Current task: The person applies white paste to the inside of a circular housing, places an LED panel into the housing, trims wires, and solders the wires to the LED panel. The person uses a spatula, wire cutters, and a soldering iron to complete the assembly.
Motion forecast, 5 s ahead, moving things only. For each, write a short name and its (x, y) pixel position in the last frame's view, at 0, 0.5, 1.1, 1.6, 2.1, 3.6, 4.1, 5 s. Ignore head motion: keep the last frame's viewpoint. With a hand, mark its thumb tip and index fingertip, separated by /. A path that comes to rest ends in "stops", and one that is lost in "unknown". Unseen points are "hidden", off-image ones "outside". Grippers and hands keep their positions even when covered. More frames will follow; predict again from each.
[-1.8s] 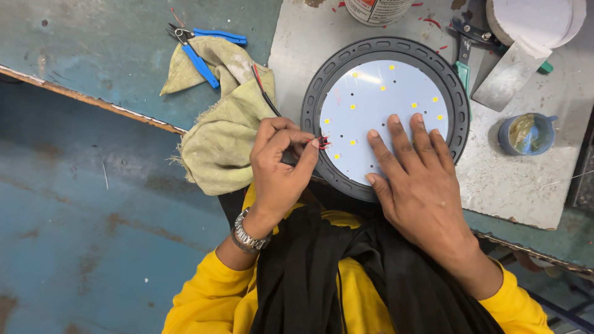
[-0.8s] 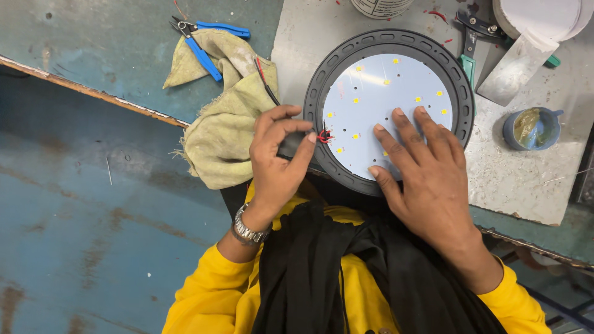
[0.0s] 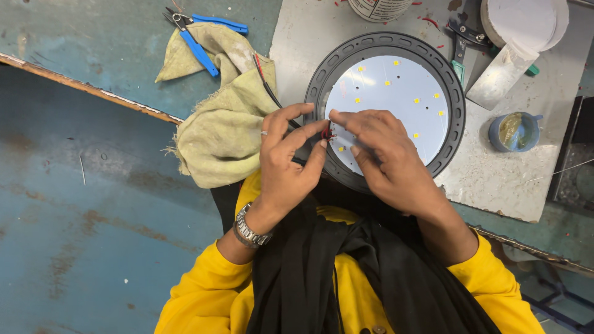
black cable with red and black wire ends: (326, 134) (328, 133) (321, 129) (325, 137) (331, 137) (334, 121) (339, 118) (334, 134)
left hand: (321, 144)/(325, 124) (321, 135)/(323, 124) (315, 130)/(317, 122) (314, 144)/(329, 129) (325, 137)/(329, 134) (344, 144)/(334, 139) (337, 139)/(333, 132) (333, 137)/(324, 137)
right hand: (354, 151)/(335, 118) (355, 155)/(339, 110) (355, 158)/(338, 111) (363, 153)/(355, 142) (366, 156)/(353, 114) (362, 143)/(363, 82) (360, 146)/(354, 94) (361, 158)/(352, 105)

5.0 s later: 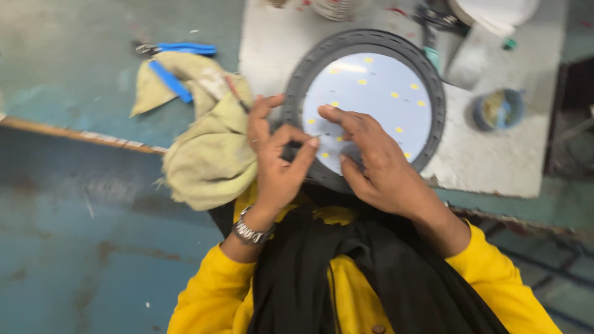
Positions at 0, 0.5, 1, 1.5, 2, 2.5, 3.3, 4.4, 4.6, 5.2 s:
small blue cup of flux: (498, 110) (498, 110) (502, 115) (371, 123) (339, 129) (339, 131) (337, 127) (338, 145) (362, 136) (516, 101)
black cable with red and black wire ends: (317, 139) (305, 147) (302, 147) (322, 139) (329, 137) (330, 137) (330, 137) (326, 130) (326, 132) (317, 139)
left hand: (317, 143)/(308, 144) (302, 150)/(298, 147) (300, 151)/(292, 152) (319, 146)/(314, 144) (327, 145)/(320, 144) (328, 145)/(322, 145) (328, 146)/(321, 145) (324, 137)/(322, 137) (323, 139)/(320, 137) (316, 147)/(308, 148)
right hand: (347, 160)/(328, 111) (483, 138)/(563, 89) (471, 134)/(568, 87) (377, 151)/(442, 72) (360, 150)/(388, 85) (360, 149)/(392, 91) (359, 146)/(390, 87) (363, 156)/(381, 115) (378, 155)/(429, 98) (501, 129)/outside

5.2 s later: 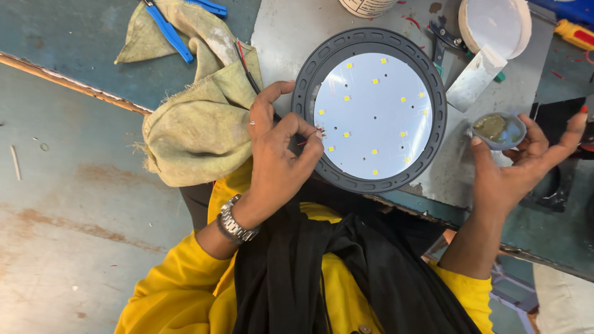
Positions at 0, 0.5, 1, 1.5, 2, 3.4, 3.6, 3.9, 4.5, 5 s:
blue-handled soldering iron: hidden hidden hidden hidden hidden hidden hidden hidden outside (573, 232)
black cable with red and black wire ends: (319, 132) (318, 129) (313, 131) (311, 132) (319, 116) (338, 100) (337, 102) (335, 105) (320, 112) (318, 111)
left hand: (316, 139)/(308, 139) (315, 135)/(306, 136) (312, 136)/(304, 138) (310, 140)/(299, 142) (317, 120)/(304, 122) (333, 99)/(322, 101) (330, 102)/(320, 103) (329, 104)/(319, 107) (315, 111)/(310, 112) (313, 109)/(309, 108)
right hand: (475, 154)/(564, 135) (464, 153)/(546, 133) (374, 193)/(389, 157) (370, 193)/(383, 159) (372, 186)/(388, 154) unknown

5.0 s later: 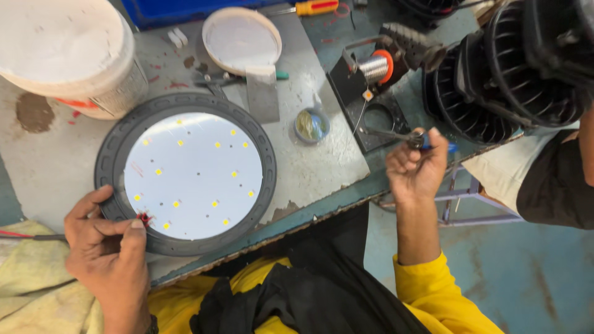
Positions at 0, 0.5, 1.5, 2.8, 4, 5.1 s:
blue-handled soldering iron: (423, 141) (434, 190) (429, 181) (445, 139) (280, 139) (259, 155)
black cable with red and black wire ends: (144, 219) (142, 221) (143, 220) (145, 218) (153, 203) (153, 211)
left hand: (137, 222)/(130, 225) (136, 228)/(130, 230) (135, 226)/(131, 230) (141, 220)/(134, 220) (158, 209)/(147, 216) (155, 216)/(142, 227)
right hand: (439, 131)/(422, 136) (418, 180)/(424, 175) (410, 170)/(416, 166) (460, 129)/(440, 135) (266, 135)/(278, 127) (249, 146)/(254, 149)

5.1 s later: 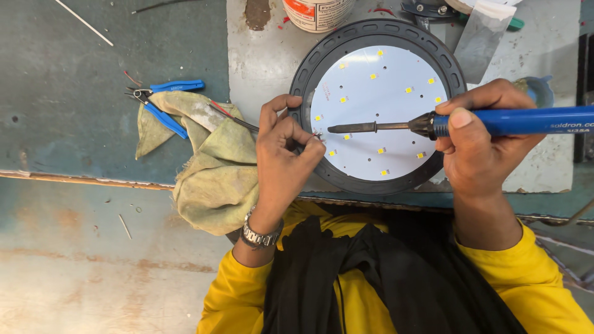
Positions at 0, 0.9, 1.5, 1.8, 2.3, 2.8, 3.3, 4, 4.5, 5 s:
blue-handled soldering iron: (464, 123) (539, 135) (463, 125) (461, 122) (454, 112) (462, 106) (461, 107) (430, 128) (428, 121) (424, 120)
left hand: (317, 142)/(305, 147) (314, 138)/(304, 140) (312, 134)/(300, 107) (315, 132)/(301, 107) (317, 130)/(302, 107) (317, 131)/(301, 107) (317, 129)/(301, 107) (301, 161)/(305, 144) (308, 165)/(317, 143) (299, 150)/(317, 132)
right hand: (462, 110)/(456, 113) (577, 130)/(551, 133) (441, 112)/(440, 114) (442, 110)/(442, 111) (426, 103)/(428, 109) (444, 90)/(446, 99) (462, 92)/(458, 99) (426, 143)/(421, 114) (419, 136)/(414, 109) (414, 135)/(411, 107)

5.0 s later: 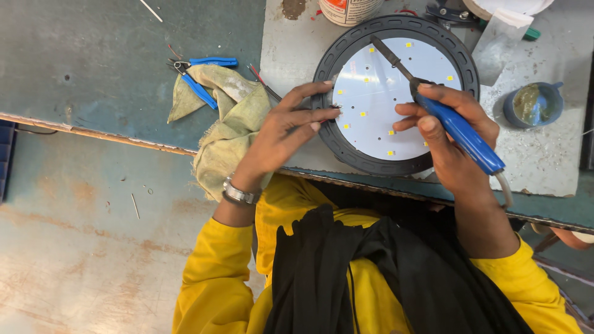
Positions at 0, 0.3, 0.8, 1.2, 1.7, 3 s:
blue-handled soldering iron: (436, 107) (438, 107) (440, 105) (489, 117) (521, 121) (366, 85)
left hand: (316, 127)/(335, 113) (324, 134)/(331, 117) (332, 132)/(329, 125) (329, 130)/(329, 121) (330, 126)/(324, 130) (336, 123)/(335, 119)
right hand: (425, 120)/(425, 95) (424, 118)/(423, 89) (427, 119)/(426, 94) (481, 134)/(485, 106) (513, 143)/(519, 111) (346, 125)/(348, 93)

